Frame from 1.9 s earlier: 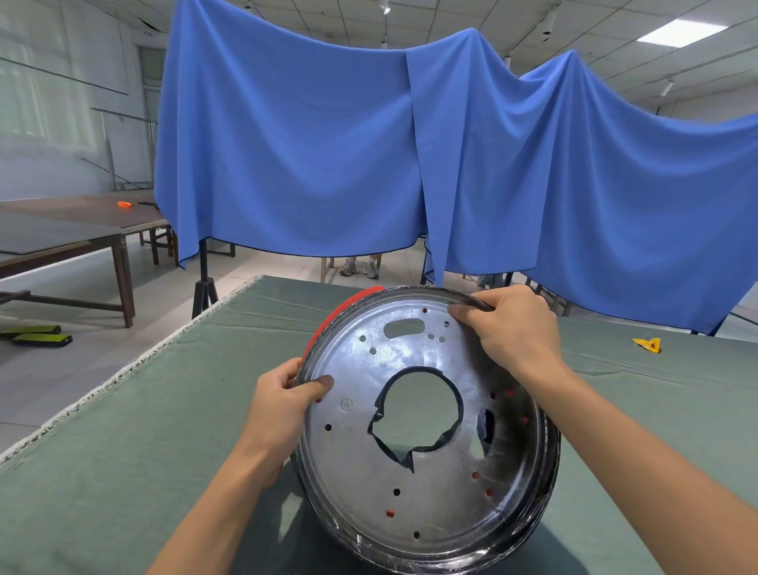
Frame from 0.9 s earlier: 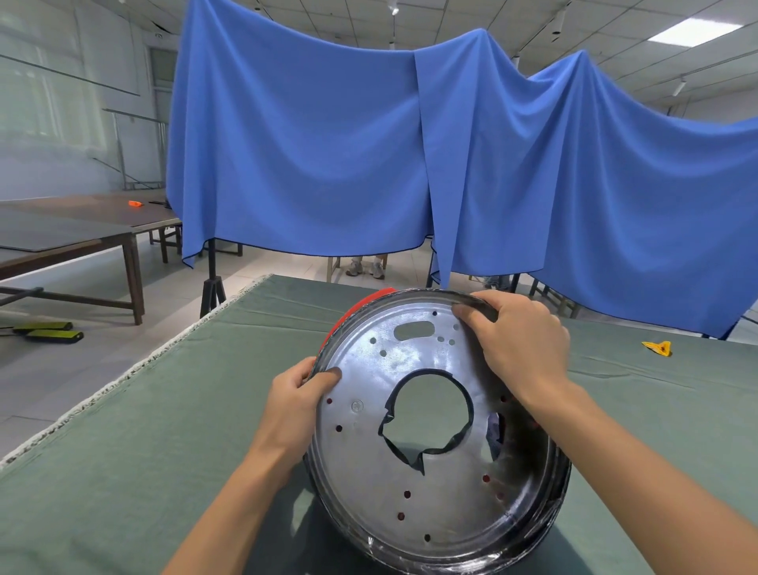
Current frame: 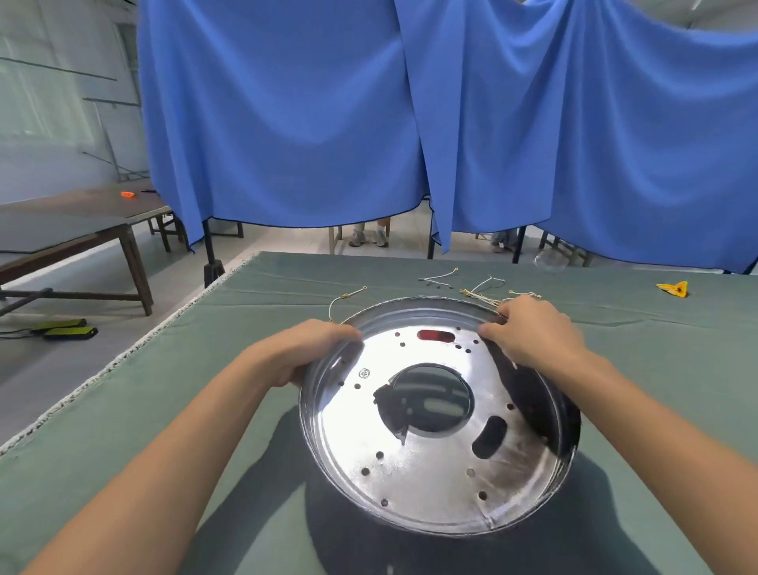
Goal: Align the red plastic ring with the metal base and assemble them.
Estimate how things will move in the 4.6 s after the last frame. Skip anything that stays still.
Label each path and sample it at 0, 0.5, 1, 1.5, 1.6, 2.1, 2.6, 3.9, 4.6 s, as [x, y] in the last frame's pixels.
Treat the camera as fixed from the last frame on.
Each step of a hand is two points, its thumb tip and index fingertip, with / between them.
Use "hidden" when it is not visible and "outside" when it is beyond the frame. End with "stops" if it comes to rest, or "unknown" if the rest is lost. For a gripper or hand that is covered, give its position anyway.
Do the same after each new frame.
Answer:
round perforated metal base: [438, 437] [404, 429] [376, 464] [367, 465] [371, 468] [364, 489] [333, 504] [340, 476] [346, 478]
red plastic ring: [435, 337] [436, 532] outside outside outside outside [449, 537] [421, 555] [407, 568]
left hand: [364, 338]/[355, 361] [348, 347]/[330, 355] [300, 351]/[294, 368] [287, 346]/[277, 352] [298, 348]/[294, 358] [417, 368]/[422, 354] [391, 366]/[399, 363] [381, 355]/[386, 356] [276, 393]/[236, 407]
right hand: [485, 326]/[503, 341] [485, 343]/[492, 345] [451, 367]/[466, 376] [449, 371]/[462, 378] [450, 375]/[464, 377] [442, 366]/[461, 390] [441, 378]/[438, 398] [439, 345]/[442, 384] [416, 406]/[445, 408]

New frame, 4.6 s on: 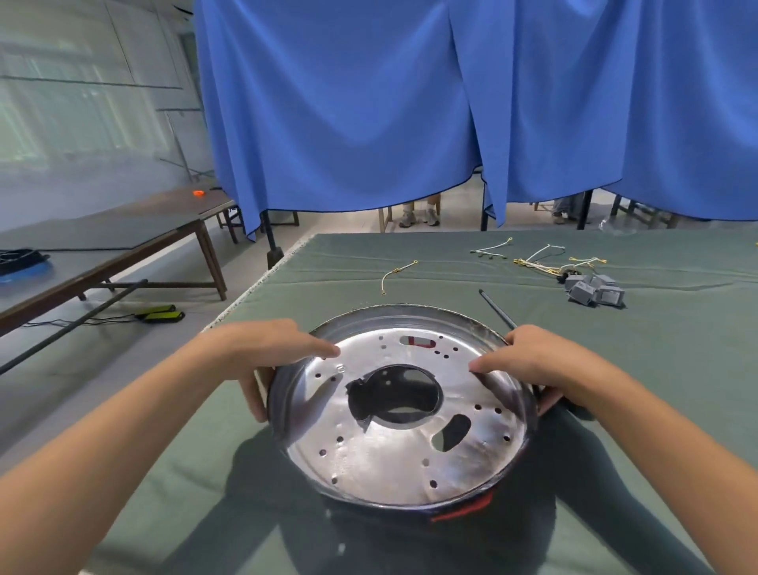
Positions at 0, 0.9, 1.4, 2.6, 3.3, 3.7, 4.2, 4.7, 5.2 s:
round perforated metal base: [403, 429] [437, 346] [430, 334] [448, 289] [458, 308] [451, 318] [486, 318] [475, 321] [552, 296]
red plastic ring: [462, 510] [476, 248] [469, 235] [352, 371] [421, 426] [417, 431] [436, 419] [438, 402] [437, 367]
left hand: [337, 353]/[304, 366] [360, 316]/[357, 300] [349, 329]/[347, 313] [315, 291]/[361, 281] [349, 302]/[368, 326] [321, 410]/[308, 416] [335, 349]/[334, 340] [353, 311]/[365, 309] [337, 297]/[361, 292]
right hand: [468, 366]/[497, 369] [523, 298]/[523, 304] [496, 290]/[499, 268] [380, 332]/[394, 302] [393, 350]/[401, 319] [384, 358]/[392, 327] [410, 355]/[418, 328] [396, 348]/[407, 329] [455, 295]/[472, 289]

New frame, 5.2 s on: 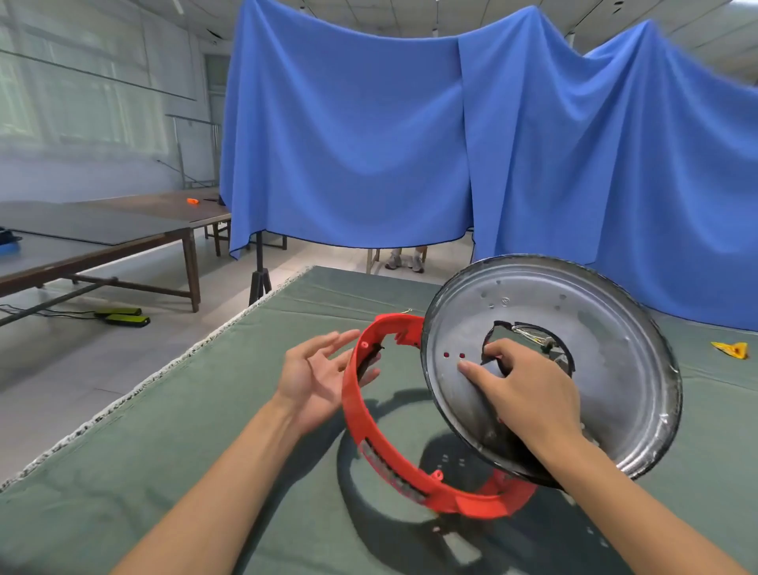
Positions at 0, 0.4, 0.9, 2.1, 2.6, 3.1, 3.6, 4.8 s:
round perforated metal base: [551, 370] [538, 373] [486, 353] [445, 406] [479, 434] [452, 427] [432, 435] [432, 409]
red plastic ring: [432, 421] [431, 425] [443, 426] [427, 497] [451, 492] [453, 262] [476, 278] [476, 304]
left hand: [347, 338]/[366, 335] [363, 369]/[372, 349] [365, 372]/[375, 362] [372, 378]/[371, 374] [382, 357]/[413, 323] [368, 336]/[401, 292] [385, 321]/[394, 299] [365, 316]/[373, 303]
right hand: [461, 354]/[476, 351] [451, 357]/[467, 353] [418, 336]/[432, 349] [378, 421]/[397, 414] [504, 322]/[529, 314] [497, 314]/[509, 318] [511, 334]/[504, 311] [503, 332]/[509, 329]

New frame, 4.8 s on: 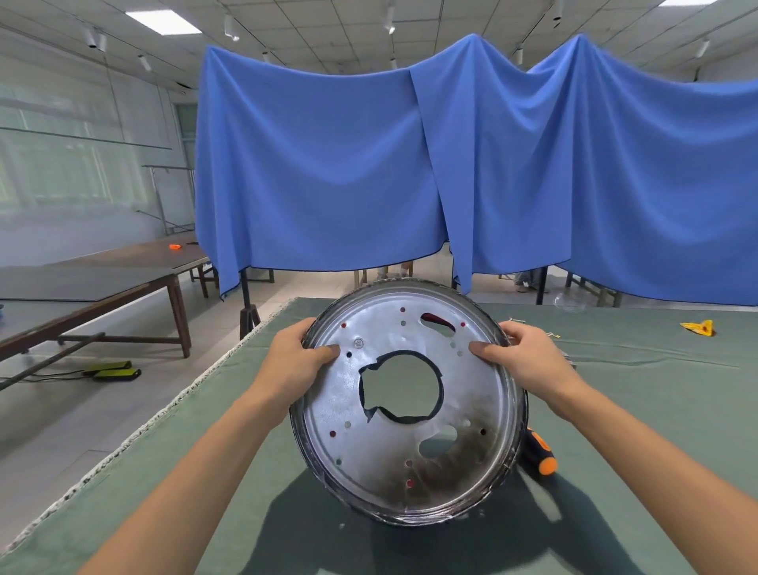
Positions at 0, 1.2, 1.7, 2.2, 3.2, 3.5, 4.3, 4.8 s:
round perforated metal base: [409, 426] [426, 431] [427, 429] [422, 436] stops
left hand: [336, 344]/[342, 332] [360, 348]/[354, 343] [360, 342]/[353, 343] [353, 351]/[348, 355] [349, 356]/[338, 364] stops
right hand: [466, 343]/[473, 339] [474, 306]/[513, 340] [478, 300]/[513, 346] [470, 307]/[513, 344] [472, 324]/[510, 348] [468, 311]/[509, 351] [469, 309]/[516, 354] [469, 308]/[516, 356]

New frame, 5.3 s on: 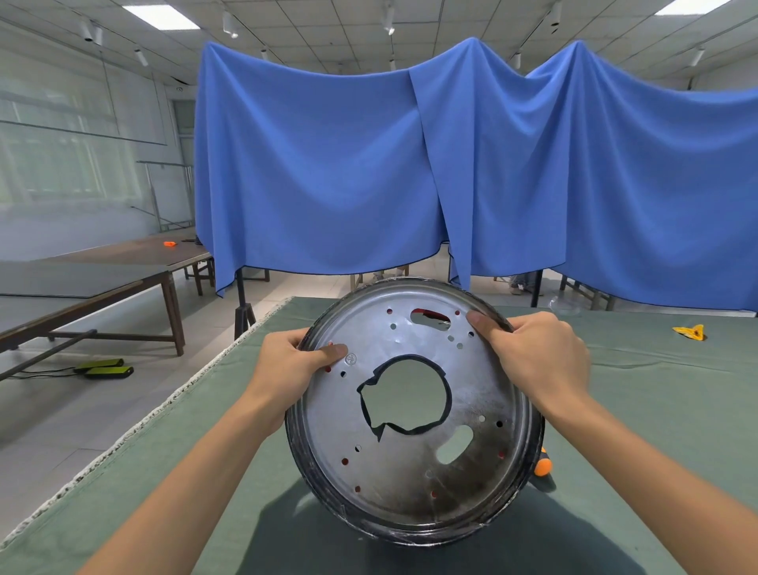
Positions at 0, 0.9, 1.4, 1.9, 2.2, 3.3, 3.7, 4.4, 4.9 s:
round perforated metal base: [415, 436] [407, 444] [392, 453] [391, 452] [391, 437] [403, 426] [403, 423] [397, 426] [405, 424]
red plastic ring: [432, 314] hidden hidden [438, 309] [440, 305] [513, 434] [512, 432] [508, 432] [519, 429]
left hand: [345, 348]/[331, 360] [338, 354]/[333, 338] [421, 310]/[414, 275] [385, 315]/[374, 296] [382, 307]/[370, 290] [386, 291]/[381, 285] [369, 292]/[373, 287] [358, 297]/[371, 285] [373, 296]/[379, 287]
right hand: [469, 307]/[495, 357] [458, 311]/[471, 336] [434, 319]/[454, 316] [433, 295]/[428, 328] [434, 283]/[424, 319] [417, 305]/[410, 285] [423, 294]/[406, 284] [421, 298]/[407, 287] [406, 291]/[413, 284]

